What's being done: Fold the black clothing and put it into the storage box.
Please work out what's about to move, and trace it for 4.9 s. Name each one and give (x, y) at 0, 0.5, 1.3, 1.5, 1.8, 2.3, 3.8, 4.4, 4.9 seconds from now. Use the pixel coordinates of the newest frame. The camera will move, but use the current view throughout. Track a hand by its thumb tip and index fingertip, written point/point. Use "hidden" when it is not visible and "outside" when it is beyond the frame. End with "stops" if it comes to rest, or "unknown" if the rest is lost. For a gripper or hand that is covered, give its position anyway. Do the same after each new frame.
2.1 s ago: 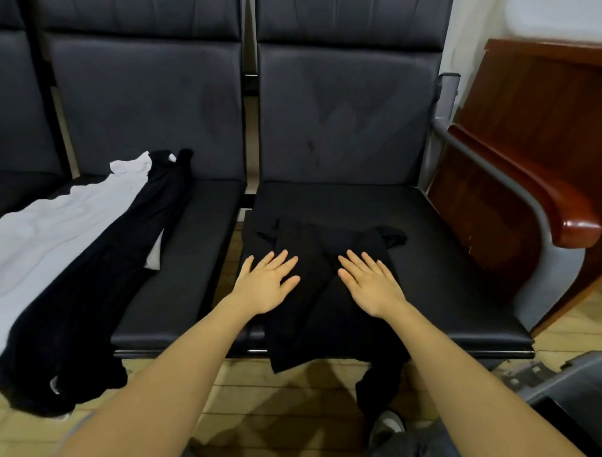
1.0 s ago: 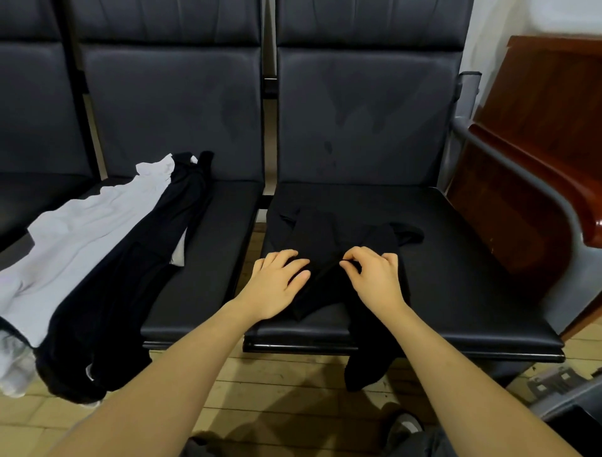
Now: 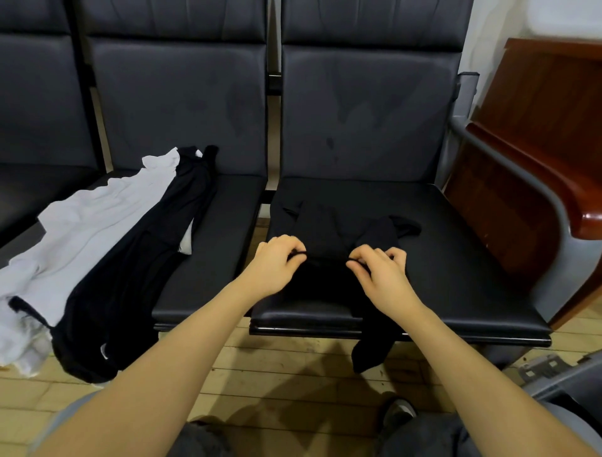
black shirt with white tag: (334, 262) (330, 263) (342, 275) (344, 285) (346, 285) (338, 269) (338, 276) (334, 274) (355, 240)
left hand: (304, 254)/(306, 252) (286, 229)/(291, 227) (342, 234)/(338, 226) (361, 253)/(352, 238) (360, 257)/(354, 256) (333, 216)/(330, 219) (322, 222)/(330, 213) (298, 210)/(303, 200) (302, 74)/(308, 64)
right hand: (350, 261)/(351, 261) (344, 263)/(351, 246) (380, 244)/(381, 223) (369, 248)/(369, 235) (381, 243)/(381, 243) (386, 241)/(388, 235) (385, 250)/(377, 241) (391, 232)/(390, 229) (457, 95)/(453, 94)

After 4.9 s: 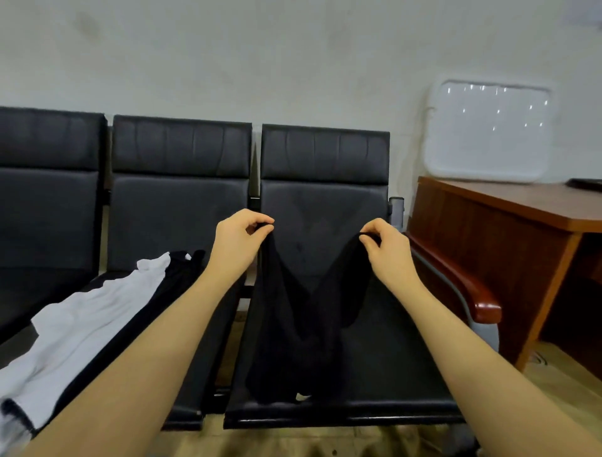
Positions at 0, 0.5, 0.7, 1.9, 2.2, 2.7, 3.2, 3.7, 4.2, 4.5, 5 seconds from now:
black shirt with white tag: (306, 330) (340, 320) (337, 329) (332, 350) (333, 342) (354, 344) (346, 390) (334, 396) (330, 418) (331, 407) (337, 360)
left hand: (269, 225)/(273, 220) (263, 201)/(266, 194) (267, 230)/(271, 218) (246, 278)/(244, 281) (247, 254)/(248, 257) (257, 191)/(257, 194) (260, 280)/(255, 284) (266, 332)/(266, 333) (277, 348)/(278, 347) (278, 338)/(277, 338) (289, 279)/(287, 279)
right hand: (362, 235)/(360, 234) (407, 200)/(393, 202) (412, 224)/(400, 223) (398, 282)/(396, 285) (403, 267)/(403, 265) (469, 198)/(464, 195) (429, 281)/(428, 277) (394, 335)/(392, 335) (373, 352)/(374, 350) (376, 342)/(375, 340) (369, 281)/(368, 281)

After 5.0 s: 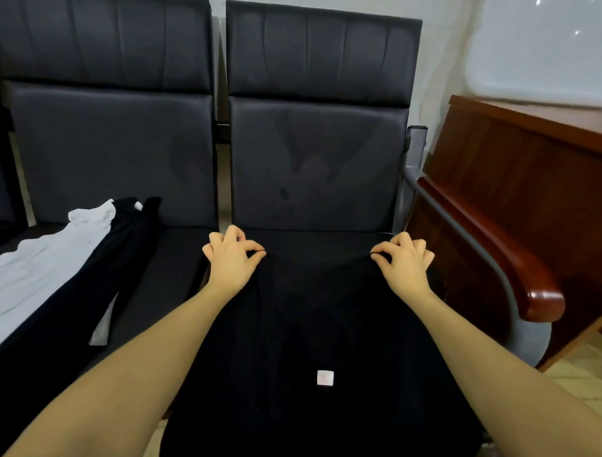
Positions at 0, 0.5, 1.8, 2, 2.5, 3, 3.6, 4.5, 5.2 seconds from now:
black shirt with white tag: (325, 358) (325, 320) (323, 394) (323, 378) (313, 351) (299, 349) (282, 362) (336, 375) (374, 370)
left hand: (264, 248)/(261, 247) (272, 208)/(270, 209) (262, 400)/(247, 360) (263, 382)/(247, 345) (252, 345)/(241, 316) (215, 323)/(210, 300) (217, 307)/(221, 283) (340, 319)/(346, 292) (373, 318)/(372, 299)
right hand: (375, 252)/(373, 251) (384, 218)/(383, 217) (374, 402)/(379, 366) (367, 381)/(373, 350) (358, 350)/(370, 330) (308, 330)/(308, 308) (286, 357)/(290, 321) (359, 356)/(362, 331) (406, 334)/(401, 321)

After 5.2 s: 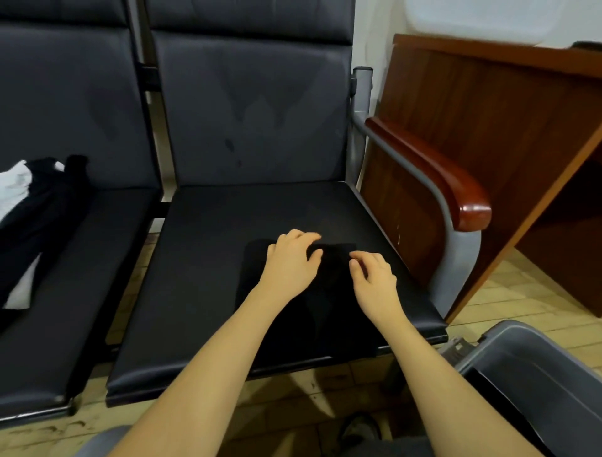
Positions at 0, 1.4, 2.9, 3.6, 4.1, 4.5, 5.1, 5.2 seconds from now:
black shirt with white tag: (325, 297) (290, 290) (286, 310) (275, 302) (382, 256) outside outside outside
left hand: (320, 247)/(319, 230) (280, 300)/(278, 268) (240, 280)/(238, 252) (238, 264)/(246, 240) (315, 177)/(320, 139) (525, 250)/(531, 222) (592, 440)/(596, 424) outside/(600, 453)
right hand: (354, 259)/(349, 251) (311, 270)/(306, 264) (335, 285)/(341, 261) (319, 268)/(309, 248) (450, 199)/(443, 161) outside outside outside

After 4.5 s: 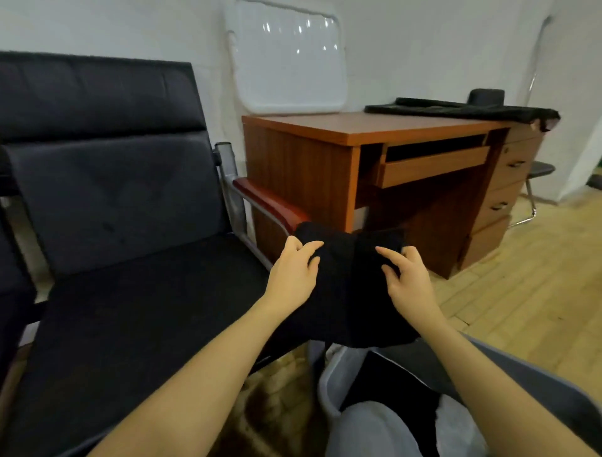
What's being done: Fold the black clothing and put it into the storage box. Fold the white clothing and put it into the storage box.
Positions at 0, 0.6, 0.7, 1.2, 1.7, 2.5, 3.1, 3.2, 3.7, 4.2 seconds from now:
black shirt with white tag: (348, 287) (453, 401) (462, 426) (461, 430) (426, 412) hidden hidden hidden hidden hidden
left hand: (316, 252)/(319, 234) (429, 364)/(431, 352) (439, 383)/(442, 372) (445, 387)/(438, 371) (370, 320)/(364, 306) outside outside outside outside outside
right hand: (384, 263)/(379, 242) (492, 407)/(490, 382) (503, 432)/(502, 406) (487, 418)/(492, 398) (419, 333)/(416, 318) (76, 322)/(72, 305) outside outside outside outside

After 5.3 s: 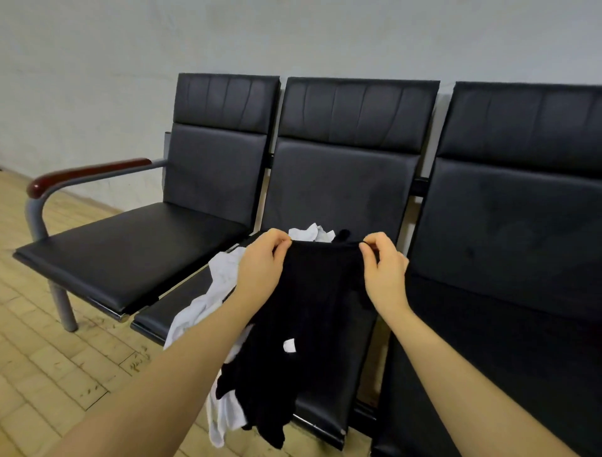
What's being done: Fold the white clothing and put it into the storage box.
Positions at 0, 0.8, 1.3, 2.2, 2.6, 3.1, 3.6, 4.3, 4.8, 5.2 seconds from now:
black garment with white tag: (301, 320) (353, 352) (302, 367) (320, 378) stops
white shirt: (214, 292) (214, 292) (252, 291) (240, 299) (261, 312) (291, 312) outside outside (530, 429) (542, 439)
left hand: (285, 240)/(289, 243) (340, 274)/(345, 264) (259, 307)/(251, 294) (239, 242)/(244, 238) (279, 226)/(287, 223) (316, 229)/(321, 225) (547, 303)/(552, 283) (485, 411)/(476, 387) (468, 376)/(464, 367) (484, 392)/(486, 392)
right hand: (364, 244)/(362, 248) (410, 284)/(411, 290) (312, 306)/(310, 305) (299, 259)/(296, 264) (297, 251)/(301, 229) (355, 224)/(351, 231) outside/(601, 330) (549, 434)/(543, 404) (529, 400)/(544, 376) (573, 407)/(562, 385)

